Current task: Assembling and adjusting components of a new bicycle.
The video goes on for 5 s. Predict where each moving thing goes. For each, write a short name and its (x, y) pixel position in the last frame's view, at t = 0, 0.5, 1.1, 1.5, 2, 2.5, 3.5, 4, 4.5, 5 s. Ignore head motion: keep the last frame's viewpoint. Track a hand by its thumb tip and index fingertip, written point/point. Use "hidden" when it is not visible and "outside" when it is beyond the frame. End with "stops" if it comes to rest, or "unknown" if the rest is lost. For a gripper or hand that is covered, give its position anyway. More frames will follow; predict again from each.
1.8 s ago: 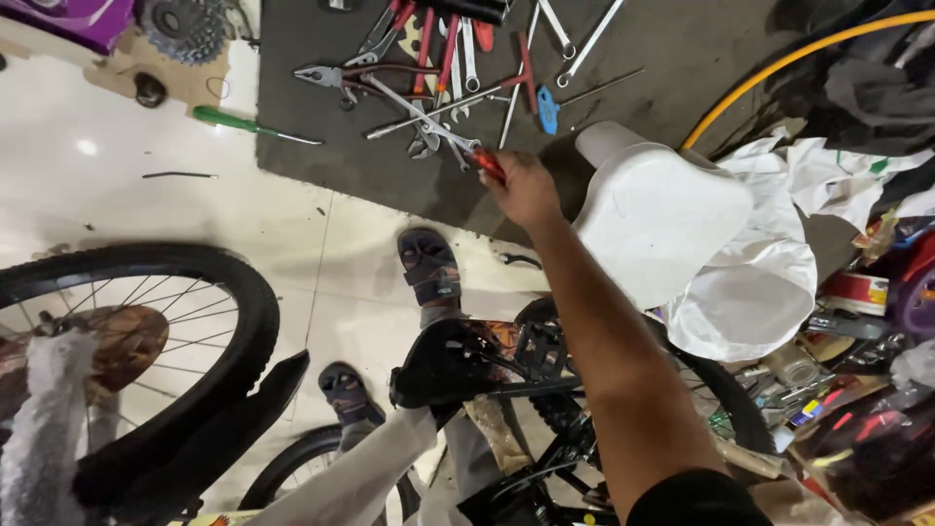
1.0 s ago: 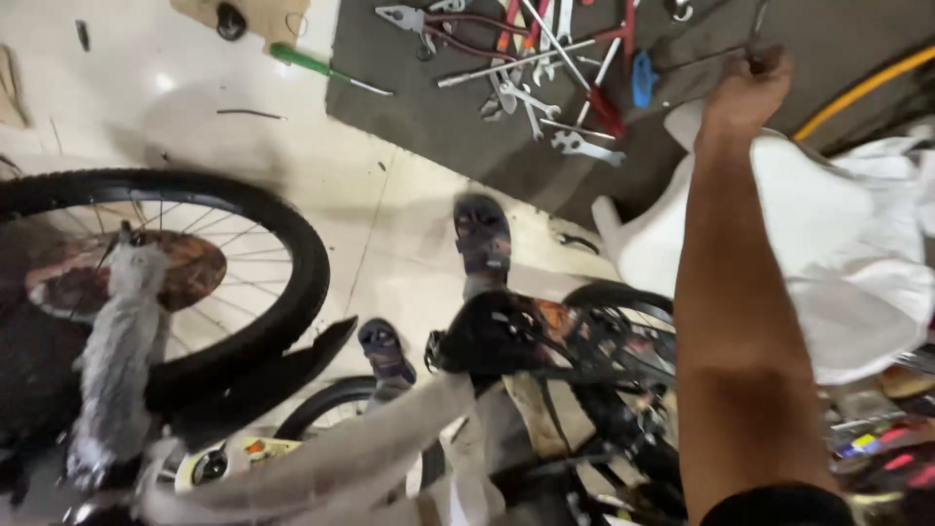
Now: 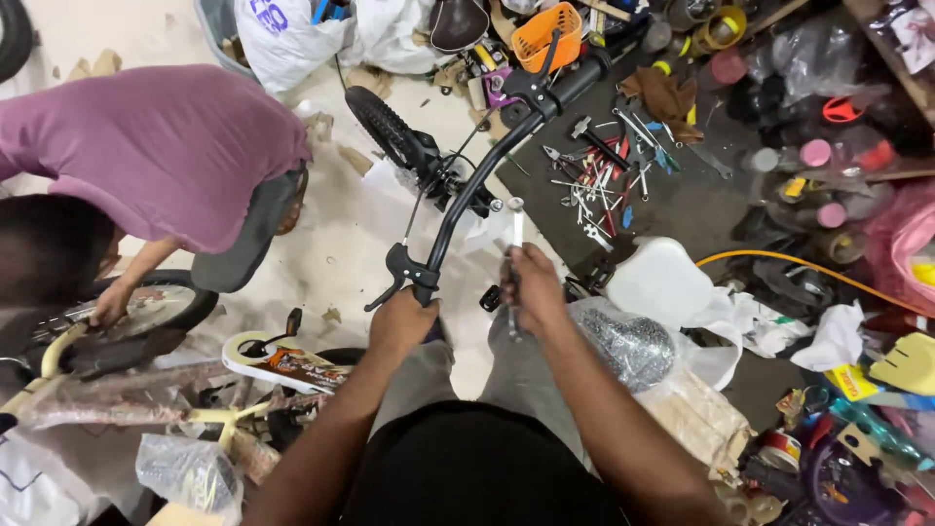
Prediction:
black and white bicycle: (482, 219) (496, 237) (502, 234) (487, 220) (491, 225) (490, 227) (491, 230) (492, 227) (493, 231) (506, 225)
long silver ring spanner: (516, 266) (501, 280) (559, 218) (517, 259) (536, 248) (555, 240) (572, 24) (580, 26) (609, 67) (562, 223)
left hand: (440, 304)/(427, 298) (453, 325)/(441, 327) (442, 322)/(434, 323) (436, 313)/(428, 316) (438, 314)/(427, 317) (435, 318)/(420, 323) (439, 329)/(426, 336) (430, 328)/(416, 329) (415, 336)/(401, 338) (437, 319)/(428, 323)
right hand: (517, 255)/(509, 257) (507, 261)/(494, 278) (540, 231)/(553, 227) (518, 257)/(512, 275) (524, 238)/(527, 248) (541, 234)/(540, 230) outside/(573, 9) (589, 11)/(585, 34) (636, 57)/(622, 68) (564, 218)/(557, 221)

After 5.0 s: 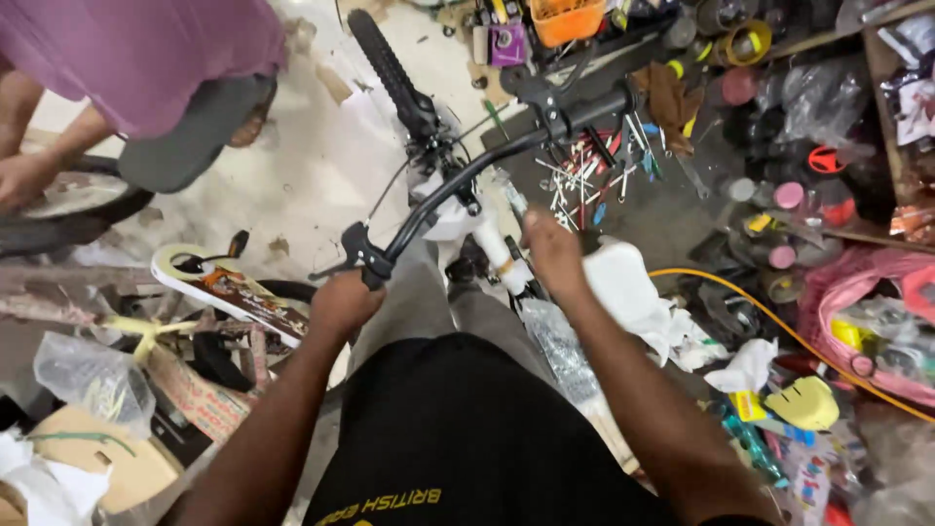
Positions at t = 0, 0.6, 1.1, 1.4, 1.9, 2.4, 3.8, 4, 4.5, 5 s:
black and white bicycle: (473, 207) (478, 202) (478, 203) (479, 203) (475, 197) (484, 208) (482, 227) (488, 203) (479, 205) (473, 205)
long silver ring spanner: (529, 222) (494, 253) (549, 184) (526, 233) (579, 147) (647, 71) (698, 212) (702, 169) (716, 106) (698, 122)
left hand: (379, 288)/(371, 290) (389, 282)/(380, 282) (386, 277)/(375, 275) (387, 278)/(376, 277) (383, 280)/(368, 280) (380, 293)/(363, 291) (362, 260)/(347, 254) (375, 259)/(358, 255) (363, 264)/(347, 262) (360, 255)/(344, 251)
right hand: (532, 218)/(525, 218) (501, 246)/(492, 257) (528, 200)/(533, 188) (516, 229)/(517, 221) (586, 156)/(579, 156) (669, 50)/(651, 68) (714, 200)/(692, 177) (744, 180)/(720, 153) (752, 123)/(716, 110) (726, 125)/(707, 109)

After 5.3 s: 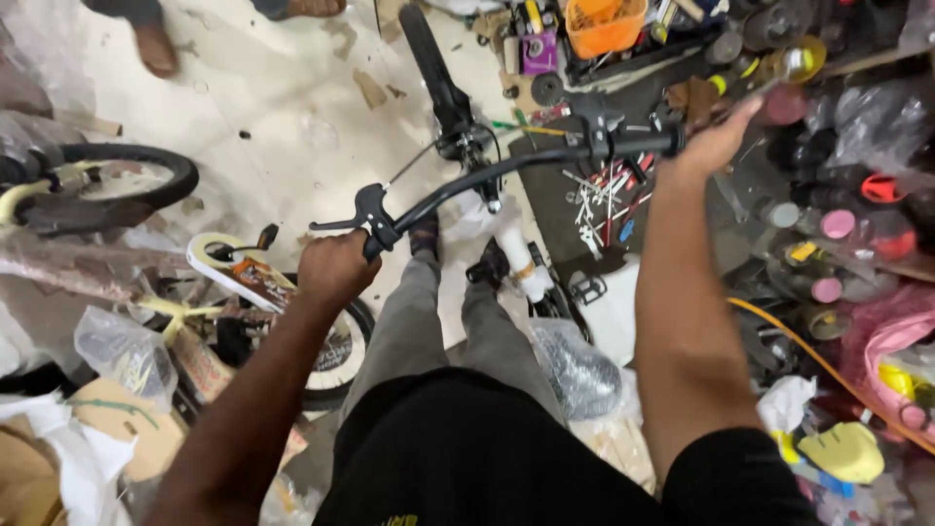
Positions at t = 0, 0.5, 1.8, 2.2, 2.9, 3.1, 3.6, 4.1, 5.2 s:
long silver ring spanner: (735, 107) (717, 181) (561, 215) (653, 98) (575, 216) (554, 203) (511, 254) (548, 208) (549, 227)
right hand: (764, 122)/(729, 118) (743, 169)/(719, 176) (552, 205)/(552, 202) (693, 45)/(672, 63) (557, 208)/(555, 206) (536, 205)/(538, 199) (518, 230)/(510, 238) (523, 206)/(528, 203) (516, 222)/(525, 229)

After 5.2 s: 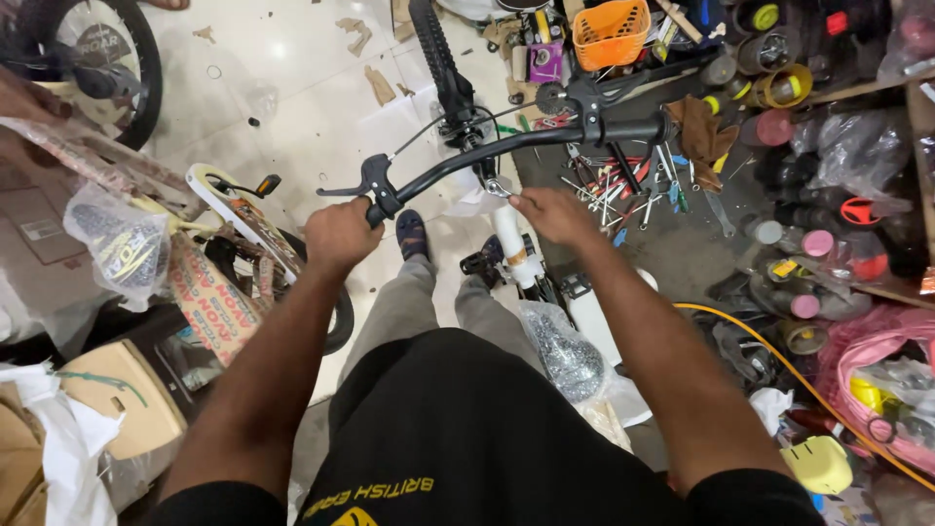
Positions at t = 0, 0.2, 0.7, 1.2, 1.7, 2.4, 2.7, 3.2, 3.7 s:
black and white bicycle: (491, 184) (488, 179) (496, 175) (493, 169) (499, 169) (491, 173) (492, 179) (482, 178) (462, 170)
long silver ring spanner: (541, 210) (501, 233) (549, 188) (544, 196) (555, 195) (550, 189) (528, 214) (478, 223) (516, 189)
left hand: (378, 225)/(363, 219) (380, 230)/(364, 225) (387, 213)/(368, 208) (394, 208)/(373, 206) (400, 216)/(376, 208) (381, 215)/(364, 211) (382, 225)/(363, 224) (373, 223)/(354, 222) (350, 207)/(333, 203)
right hand: (510, 203)/(518, 212) (494, 214)/(489, 233) (523, 182)/(534, 190) (517, 189)/(524, 201) (543, 180)/(542, 202) (517, 190)/(536, 201) (507, 204)/(517, 226) (497, 206)/(482, 229) (490, 180)/(508, 197)

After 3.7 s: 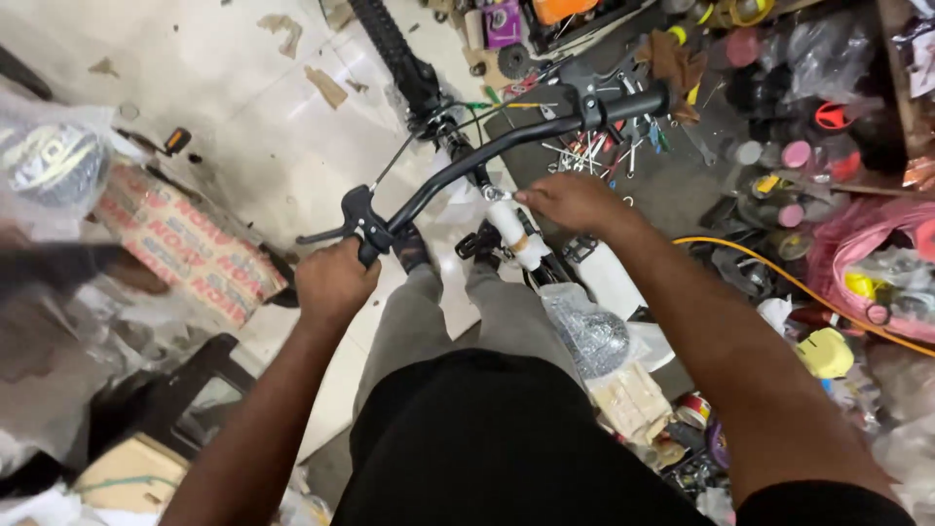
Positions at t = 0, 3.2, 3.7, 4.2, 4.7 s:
black-handled hammer: hidden hidden (561, 158) (647, 238) (715, 184)

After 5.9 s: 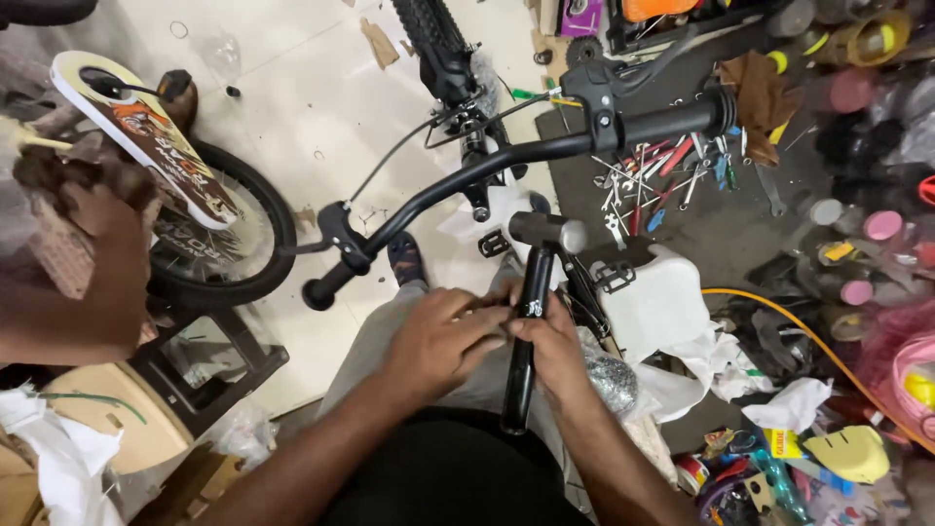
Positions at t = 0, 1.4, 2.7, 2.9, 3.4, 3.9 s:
black-handled hammer: (532, 307) (559, 366) (512, 309) (508, 296) (510, 283) (516, 284)
left hand: (493, 344)/(496, 311) (448, 300)/(428, 278) (475, 253)/(478, 227) (474, 247)/(478, 222) (472, 252)/(481, 217) (468, 247)/(473, 200)
right hand: (517, 329)/(516, 299) (542, 370)/(542, 332) (500, 307)/(518, 282) (508, 305)/(519, 269) (512, 295)/(521, 263) (509, 292)/(518, 260)

